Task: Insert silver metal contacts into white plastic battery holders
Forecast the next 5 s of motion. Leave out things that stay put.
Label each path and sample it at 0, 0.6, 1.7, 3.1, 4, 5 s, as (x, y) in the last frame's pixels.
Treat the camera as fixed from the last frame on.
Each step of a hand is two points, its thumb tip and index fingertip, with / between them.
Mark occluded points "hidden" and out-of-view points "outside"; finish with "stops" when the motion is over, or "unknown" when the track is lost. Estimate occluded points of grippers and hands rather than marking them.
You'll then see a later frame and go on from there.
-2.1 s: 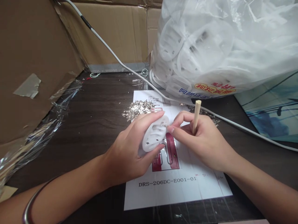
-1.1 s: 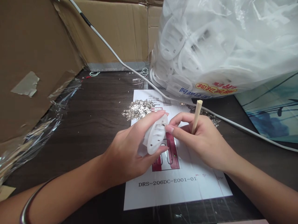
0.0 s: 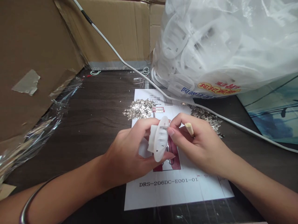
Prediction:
white plastic battery holder: (159, 139) (157, 141) (154, 147) (154, 138) (152, 125) (153, 130)
wooden stick: (190, 131) (194, 130) (203, 128) (201, 121) (192, 108) (211, 122)
silver metal contact: (166, 128) (166, 129) (170, 136) (171, 129) (162, 118) (157, 118)
left hand: (173, 156)/(166, 124) (175, 161)/(171, 124) (175, 174)/(178, 136) (175, 158)/(166, 121) (144, 107)/(164, 117) (155, 135)/(162, 113)
right hand: (165, 133)/(172, 140) (165, 132)/(176, 140) (168, 140)/(178, 146) (173, 129)/(177, 141) (189, 108)/(181, 105) (169, 126)/(163, 117)

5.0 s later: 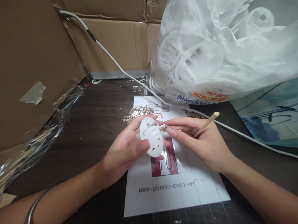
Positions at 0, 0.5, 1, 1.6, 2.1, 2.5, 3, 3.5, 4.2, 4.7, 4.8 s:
white plastic battery holder: (151, 137) (153, 138) (154, 139) (154, 141) (157, 145) (157, 145) (157, 146) (153, 143) (152, 143) (154, 149) (154, 152)
wooden stick: (203, 129) (208, 124) (199, 123) (197, 124) (190, 131) stops
silver metal contact: (155, 126) (157, 126) (158, 126) (160, 128) (163, 132) (163, 132) (163, 133) (162, 131) (161, 132) (162, 134) (163, 136)
silver metal contact: (167, 129) (170, 127) (166, 130) (168, 130) (167, 140) (167, 140) (165, 140) (163, 139) (162, 138) (163, 141) (163, 144)
left hand: (153, 142)/(160, 121) (153, 142)/(166, 123) (153, 143)/(163, 118) (154, 148)/(164, 125) (160, 157)/(170, 130) (158, 152)/(169, 129) (159, 153)/(171, 134) (149, 141)/(169, 133) (151, 143)/(172, 134) (153, 152)/(170, 134) (156, 162)/(169, 138)
right hand: (166, 133)/(160, 124) (169, 130)/(166, 123) (165, 130)/(164, 132) (164, 139)/(170, 140) (164, 148)/(173, 153) (165, 150)/(173, 153) (159, 150)/(169, 153) (162, 144)/(171, 153) (162, 142)/(170, 151) (164, 142)/(174, 152) (164, 144)/(173, 152)

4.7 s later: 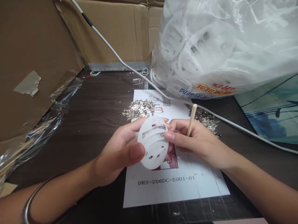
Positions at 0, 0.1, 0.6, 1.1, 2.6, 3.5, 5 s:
white plastic battery holder: (153, 142) (153, 145) (152, 129) (149, 137) (145, 159) (144, 160) hidden
wooden stick: (191, 124) (191, 125) (214, 111) (191, 118) (202, 129) (204, 129) (199, 126)
silver metal contact: (162, 127) (163, 129) (155, 119) (152, 129) (143, 136) (141, 136) hidden
silver metal contact: (163, 135) (163, 138) (156, 125) (155, 135) (147, 140) (145, 140) hidden
left hand: (151, 146)/(171, 127) (155, 156)/(170, 132) (151, 125)/(158, 117) (148, 122)/(153, 137) unknown
right hand: (164, 135)/(174, 146) (164, 138)/(174, 147) (202, 95)/(182, 117) (172, 120)/(174, 131) (169, 138)/(161, 143) (166, 135)/(164, 156) (164, 127)/(155, 136)

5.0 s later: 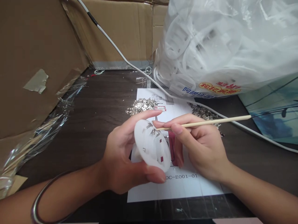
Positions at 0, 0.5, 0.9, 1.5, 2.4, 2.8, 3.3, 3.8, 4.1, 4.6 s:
white plastic battery holder: hidden (152, 150) (152, 150) (154, 153) (151, 155) (150, 156) (148, 156) (149, 151) (151, 150) (152, 154)
wooden stick: (203, 123) (206, 125) (205, 123) (206, 130) (207, 127) (213, 132) (208, 127) (209, 128) (214, 128) (217, 131)
right hand: (168, 124)/(159, 132) (167, 125)/(157, 132) (170, 126)/(160, 136) (166, 133)/(158, 134) (171, 133)/(167, 142) (167, 141)/(164, 147) (171, 133)/(165, 144) (170, 134)/(163, 141) (168, 136)/(163, 140) (169, 139)/(164, 144)

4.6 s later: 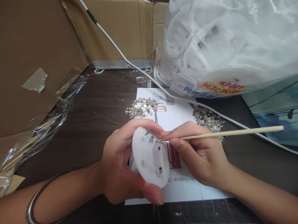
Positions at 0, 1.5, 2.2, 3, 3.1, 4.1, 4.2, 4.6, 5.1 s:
white plastic battery holder: (150, 157) (149, 162) (151, 161) (155, 161) (155, 162) (155, 158) (155, 159) (152, 157) (155, 163)
wooden stick: (220, 134) (218, 126) (215, 129) (216, 130) (216, 130) (216, 129) (216, 129) (216, 123) (202, 122)
silver metal contact: (148, 133) (151, 131) (152, 132) (155, 135) (155, 135) (155, 133) (155, 134) (154, 132) (157, 135)
silver metal contact: (151, 140) (154, 139) (155, 139) (157, 143) (157, 143) (157, 141) (157, 142) (157, 140) (158, 144)
right hand: (168, 141)/(163, 147) (177, 131)/(167, 136) (171, 135)/(156, 136) (166, 136)/(158, 140) (166, 136)/(160, 142) (164, 135)/(158, 140) (165, 135)/(157, 141) (171, 125)/(163, 141) (172, 124)/(165, 138)

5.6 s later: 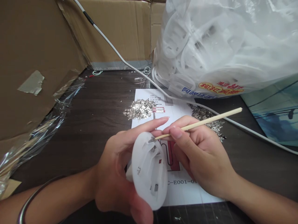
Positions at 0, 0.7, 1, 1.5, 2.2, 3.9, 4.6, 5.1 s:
white plastic battery holder: (149, 170) (151, 168) (152, 168) (149, 171) (150, 168) (141, 131) (130, 125) (134, 122)
wooden stick: (198, 124) (212, 132) (214, 133) (211, 132) (211, 131) (244, 131) (232, 126) (225, 123)
silver metal contact: (152, 140) (152, 140) (152, 142) (151, 142) (151, 141) (145, 126) (142, 122) (144, 125)
silver metal contact: (154, 149) (154, 148) (154, 150) (152, 151) (154, 150) (146, 131) (139, 128) (139, 128)
right hand: (166, 126)/(164, 141) (164, 136)/(157, 144) (165, 137)/(157, 145) (167, 133)/(158, 155) (164, 133)/(160, 154) (191, 160)/(176, 177) unknown

